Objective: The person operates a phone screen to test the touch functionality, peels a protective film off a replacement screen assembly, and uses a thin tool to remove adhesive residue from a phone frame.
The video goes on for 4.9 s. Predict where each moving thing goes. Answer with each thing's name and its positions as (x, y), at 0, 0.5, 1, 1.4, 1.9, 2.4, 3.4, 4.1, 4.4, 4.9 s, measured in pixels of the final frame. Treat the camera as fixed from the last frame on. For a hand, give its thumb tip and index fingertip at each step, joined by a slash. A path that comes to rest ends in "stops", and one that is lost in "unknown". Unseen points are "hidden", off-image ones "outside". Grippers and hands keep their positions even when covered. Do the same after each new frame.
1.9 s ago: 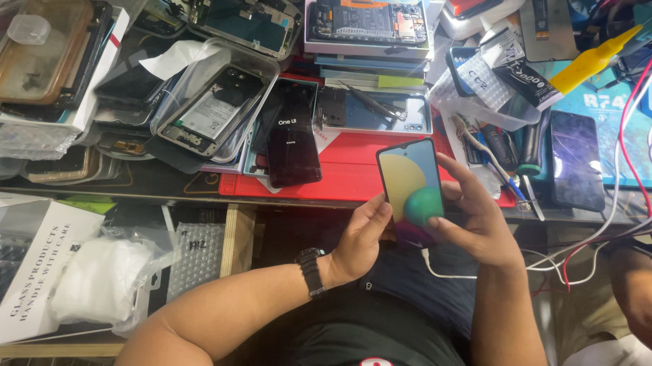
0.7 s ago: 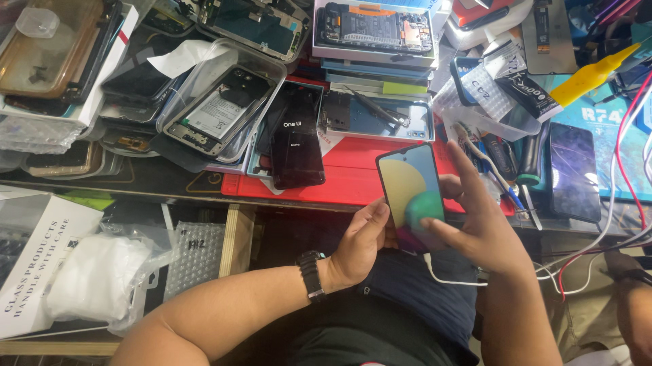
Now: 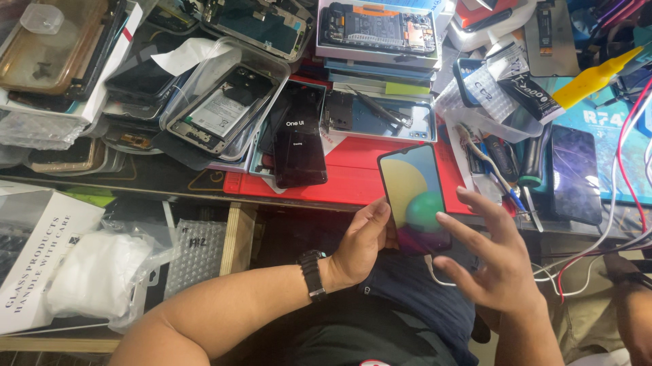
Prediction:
right hand: (434, 260)/(441, 218) (416, 273)/(432, 227) (419, 286)/(433, 246) (417, 284)/(433, 241) (438, 257)/(445, 255) (414, 269)/(435, 230) (417, 273)/(428, 243) (385, 273)/(404, 206) (398, 266)/(423, 202) (389, 276)/(409, 215)

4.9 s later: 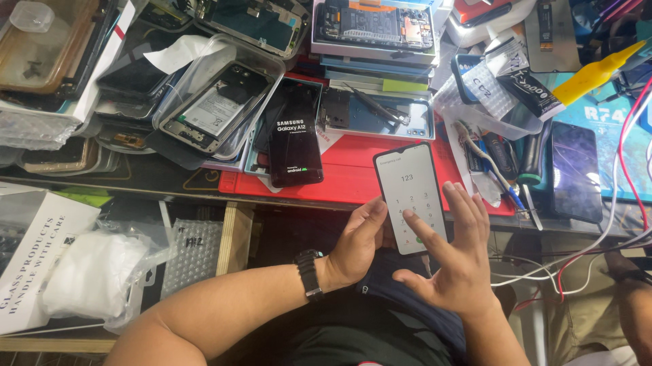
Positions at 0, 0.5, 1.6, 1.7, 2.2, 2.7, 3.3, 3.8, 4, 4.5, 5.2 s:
left hand: (379, 199)/(415, 195) (381, 200)/(413, 200) (381, 199)/(411, 200) (381, 201)/(412, 200) (380, 201)/(414, 201) (380, 200)/(414, 198) (381, 201)/(411, 202) (381, 201)/(410, 204) (379, 200)/(410, 204) (383, 200)/(408, 207) (381, 200)/(411, 201)
right hand: (388, 275)/(408, 213) (400, 268)/(420, 212) (411, 271)/(434, 217) (409, 279)/(429, 224) (404, 281)/(422, 230) (399, 294)/(412, 247) (423, 281)/(439, 235) (423, 282)/(439, 237) (429, 287)/(441, 247) (415, 294)/(428, 253) (417, 290)/(432, 248)

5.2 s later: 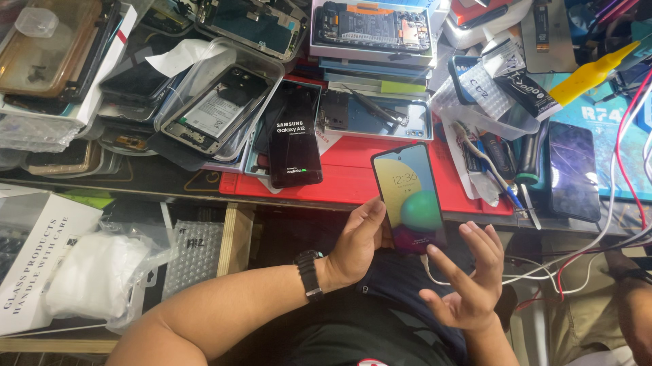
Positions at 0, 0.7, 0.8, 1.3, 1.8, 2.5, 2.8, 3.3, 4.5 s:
black smartphone with no back cover: (407, 198) (409, 199) (407, 199) (412, 205) (401, 212) stops
left hand: (381, 201)/(411, 201) (379, 203)/(410, 202) (380, 201)/(409, 203) (383, 196)/(417, 203) (433, 266)/(417, 212) (432, 270)/(418, 204) (431, 268)/(418, 205) (430, 268)/(420, 207) (426, 247)/(414, 204)
right hand: (418, 289)/(432, 247) (413, 259)/(444, 201) (437, 233)/(460, 192) (438, 212)/(436, 196) (433, 234)/(424, 225) (432, 232)/(428, 230) (431, 229)/(427, 228) (431, 229)/(427, 227) (437, 272)/(431, 245)

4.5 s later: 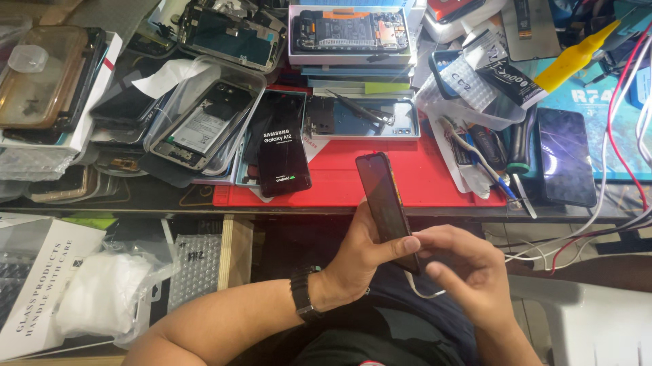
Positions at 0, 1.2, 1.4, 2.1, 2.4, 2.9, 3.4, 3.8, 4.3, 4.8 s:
black smartphone with no back cover: (388, 211) (401, 198) (398, 199) (397, 202) (401, 202) (415, 221) (407, 222) stops
white charging cable: (430, 297) (433, 264) (434, 264) (433, 257) (450, 271) stops
left hand: (411, 244)/(400, 201) (412, 258)/(403, 190) (410, 264)/(398, 188) (410, 264)/(396, 190) (406, 255)/(400, 187) (426, 266)/(419, 202) (428, 274)/(413, 195) (426, 281)/(416, 198) (424, 278)/(412, 194) (428, 279)/(410, 195)
right hand: (427, 267)/(420, 241) (424, 262)/(429, 252) (426, 259)/(435, 248) (432, 257)/(437, 255) (434, 264)/(443, 250) (442, 251)/(436, 232) (440, 240)/(433, 229) (437, 234)/(431, 233) stops

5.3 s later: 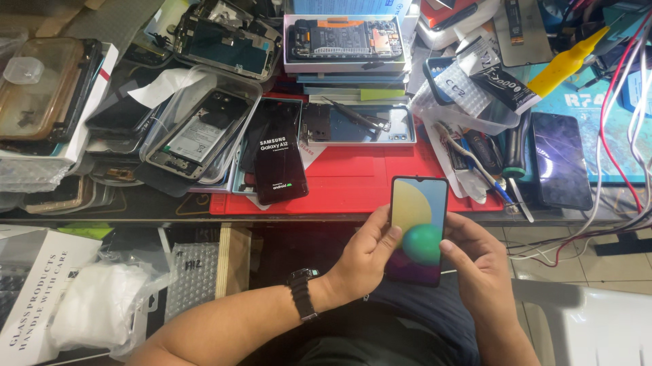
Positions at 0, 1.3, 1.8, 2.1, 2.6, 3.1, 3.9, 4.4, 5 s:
black smartphone with no back cover: (417, 231) (414, 226) (415, 226) (415, 225) (416, 226) (416, 226) (453, 249) (435, 256) (422, 264)
left hand: (400, 227)/(413, 202) (389, 220)/(411, 201) (386, 218)/(412, 203) (386, 220)/(409, 204) (386, 218)/(409, 204) (386, 219)/(408, 202) (425, 280)/(438, 225) (420, 249)/(420, 236) (406, 242)/(408, 232)
right hand: (443, 246)/(438, 218) (418, 267)/(435, 205) (420, 264)/(436, 206) (418, 266)/(437, 207) (421, 269)/(437, 207) (435, 279)/(436, 209) (488, 277)/(440, 233) (473, 270)/(413, 247) (456, 287)/(403, 263)

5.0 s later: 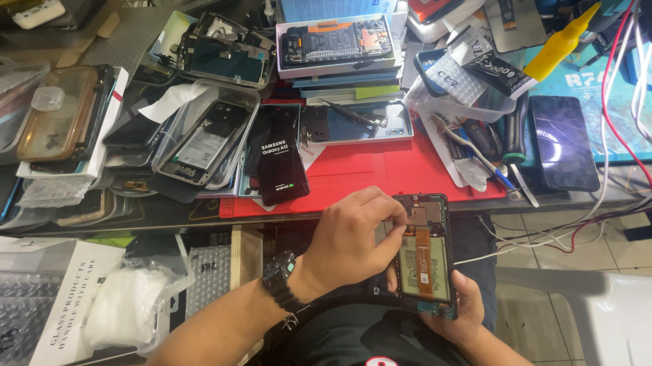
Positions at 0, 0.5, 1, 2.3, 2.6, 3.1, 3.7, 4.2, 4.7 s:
black smartphone with no back cover: (424, 254) (418, 257) (418, 253) (413, 261) (409, 261) (411, 236) (410, 240) (406, 249) (431, 244)
left hand: (397, 231)/(398, 221) (401, 233)/(402, 230) (397, 235)/(393, 225) (395, 235)/(393, 235) (399, 231)/(401, 226) (424, 284)/(433, 277) (424, 297)/(416, 296) (431, 302)/(442, 296) (438, 314)/(418, 223)
right hand: (459, 275)/(406, 255) (450, 277)/(410, 257) (447, 266)/(396, 250) (447, 259)/(382, 253) (441, 256)/(378, 255) (453, 247)/(413, 242) (452, 260)/(418, 261) (427, 282)/(417, 262) (467, 253)/(413, 238)

